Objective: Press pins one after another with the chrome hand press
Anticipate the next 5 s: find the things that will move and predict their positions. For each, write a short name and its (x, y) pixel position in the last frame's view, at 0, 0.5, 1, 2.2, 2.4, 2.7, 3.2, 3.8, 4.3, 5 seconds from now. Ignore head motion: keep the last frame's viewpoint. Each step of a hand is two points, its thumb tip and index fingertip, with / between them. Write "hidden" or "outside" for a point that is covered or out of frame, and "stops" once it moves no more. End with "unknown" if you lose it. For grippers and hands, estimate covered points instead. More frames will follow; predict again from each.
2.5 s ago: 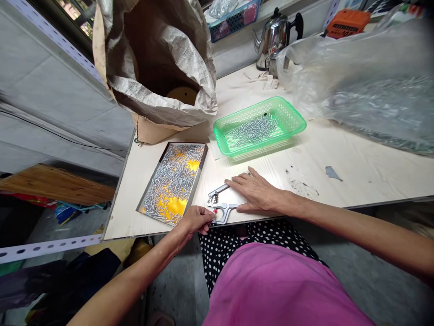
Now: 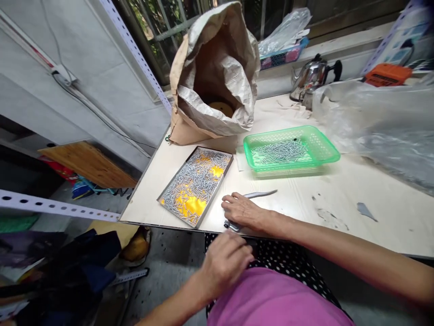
chrome hand press: (241, 210) (236, 212) (236, 214) (245, 210) (245, 210) (247, 209) (248, 208) (258, 207) (257, 202) (239, 207)
left hand: (248, 256)/(254, 251) (185, 203)/(185, 204) (186, 198)/(187, 200) (239, 220)/(233, 224) (241, 223)/(234, 226) (243, 222)/(233, 227) (241, 221)/(231, 228) (258, 217)/(262, 195) (264, 206)/(259, 205) (275, 243)/(272, 224)
right hand: (228, 219)/(232, 220) (222, 218)/(224, 219) (259, 147)/(256, 146) (257, 216)/(257, 216) (257, 218)/(258, 216) (260, 222)/(253, 189) (259, 217)/(250, 191) (268, 221)/(260, 195) (263, 205)/(266, 206) (269, 192)/(273, 194)

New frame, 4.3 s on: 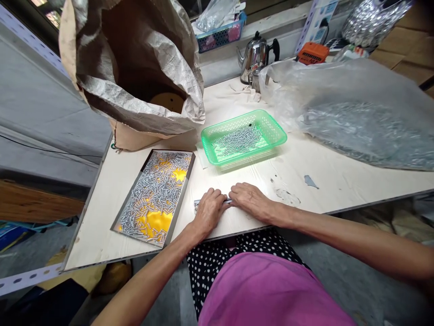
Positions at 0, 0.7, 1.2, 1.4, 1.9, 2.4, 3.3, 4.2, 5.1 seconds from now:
chrome hand press: (222, 204) (207, 213) (206, 216) (204, 220) (205, 221) (206, 217) (211, 214) (210, 217) (211, 219)
small metal pin: hidden hidden hidden hidden hidden (188, 229) (196, 220) (202, 230) (202, 231)
left hand: (230, 204)/(227, 204) (245, 241)/(240, 222) (214, 269)/(217, 259) (151, 235)/(156, 232) (160, 215)/(162, 215) (180, 232)/(185, 235) (195, 220)/(195, 224) (208, 230)/(200, 237) (207, 232)/(200, 237)
right hand: (230, 204)/(233, 203) (233, 188)/(238, 189) (196, 228)/(201, 227) (189, 220)/(192, 222) (212, 172)/(213, 171) (223, 217)/(220, 211) (226, 222)/(227, 224) (227, 222)/(226, 224) (226, 226)/(217, 193)

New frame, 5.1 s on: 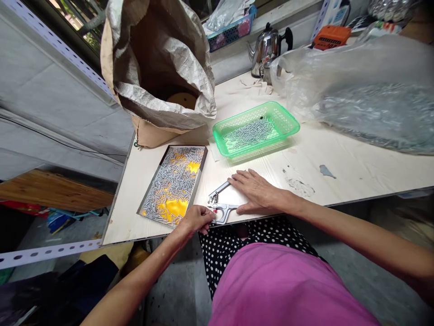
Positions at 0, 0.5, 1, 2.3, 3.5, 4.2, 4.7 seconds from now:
chrome hand press: (223, 205) (223, 205) (232, 201) (221, 203) stops
left hand: (220, 216)/(213, 220) (215, 214)/(211, 223) (236, 209)/(237, 188) (257, 227)/(255, 211) (176, 203)/(176, 206) (175, 201)/(178, 204) (213, 209)/(210, 213)
right hand: (238, 212)/(229, 181) (237, 209)/(227, 188) (245, 210)/(235, 184) (245, 178)/(247, 180) (227, 134)/(226, 131) (235, 209)/(235, 209) (235, 207)/(234, 208)

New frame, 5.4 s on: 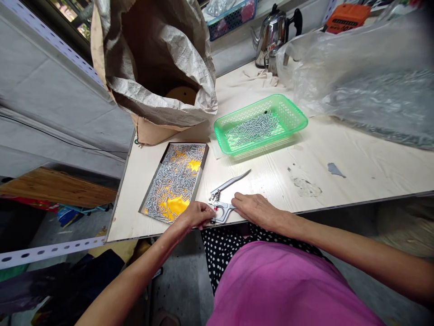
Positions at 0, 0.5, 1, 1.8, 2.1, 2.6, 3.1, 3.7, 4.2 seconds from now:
chrome hand press: (223, 202) (222, 204) (222, 204) (234, 200) (233, 201) (234, 200) (217, 203) (210, 211) (215, 205)
left hand: (220, 214)/(211, 220) (222, 217)/(212, 220) (221, 216)/(212, 220) (237, 211)/(236, 188) (239, 207)/(236, 196) (237, 209)/(235, 194) (256, 229)/(253, 213) (170, 207)/(174, 207) (173, 200)/(174, 203)
right hand: (241, 207)/(237, 210) (240, 215)/(228, 181) (237, 209)/(233, 188) (248, 211)/(242, 189) (245, 202)/(244, 197) (240, 210)/(240, 192) (229, 185)/(230, 185) (206, 178)/(206, 180) (232, 212)/(233, 208)

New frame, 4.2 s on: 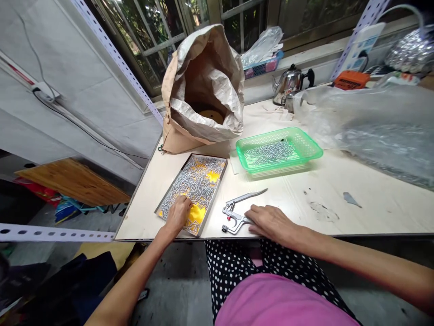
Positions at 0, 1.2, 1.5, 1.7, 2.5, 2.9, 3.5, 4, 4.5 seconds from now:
chrome hand press: (235, 214) (255, 206) (256, 204) (255, 204) (255, 209) (257, 210) (257, 209) (270, 206) (268, 202)
small metal pin: hidden (238, 214) (239, 214) (245, 219) (248, 221) (249, 222) (248, 221) hidden hidden
left hand: (191, 204)/(192, 207) (233, 220)/(238, 215) (236, 218)/(237, 219) (247, 213)/(240, 218) (257, 223)/(246, 228) (258, 225)/(246, 229) (250, 218)/(244, 225) (270, 217)/(269, 194) (276, 202)/(270, 202)
right hand: (251, 224)/(251, 220) (271, 208)/(270, 213) (272, 209)/(270, 213) (272, 211)/(268, 215) (274, 220)/(267, 218) (270, 220)/(260, 189) (268, 212)/(260, 196) (285, 219)/(277, 198) (277, 199)/(278, 200)

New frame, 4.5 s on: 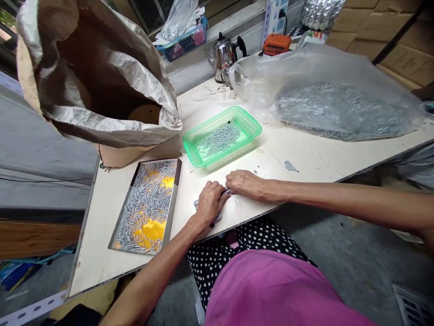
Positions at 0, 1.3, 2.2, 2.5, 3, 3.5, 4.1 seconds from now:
chrome hand press: (220, 199) (208, 212) (206, 212) (207, 212) (208, 210) (209, 210) (212, 212)
left hand: (230, 195)/(226, 196) (239, 265)/(242, 255) (158, 223)/(160, 228) (159, 226)/(159, 229) (203, 218)/(200, 221) (207, 221)/(202, 228) (213, 228)/(207, 231)
right hand: (230, 192)/(232, 192) (200, 227)/(205, 225) (218, 220)/(215, 219) (229, 215)/(220, 216) (225, 211)/(223, 213) (229, 211)/(225, 214) (228, 219)/(214, 191)

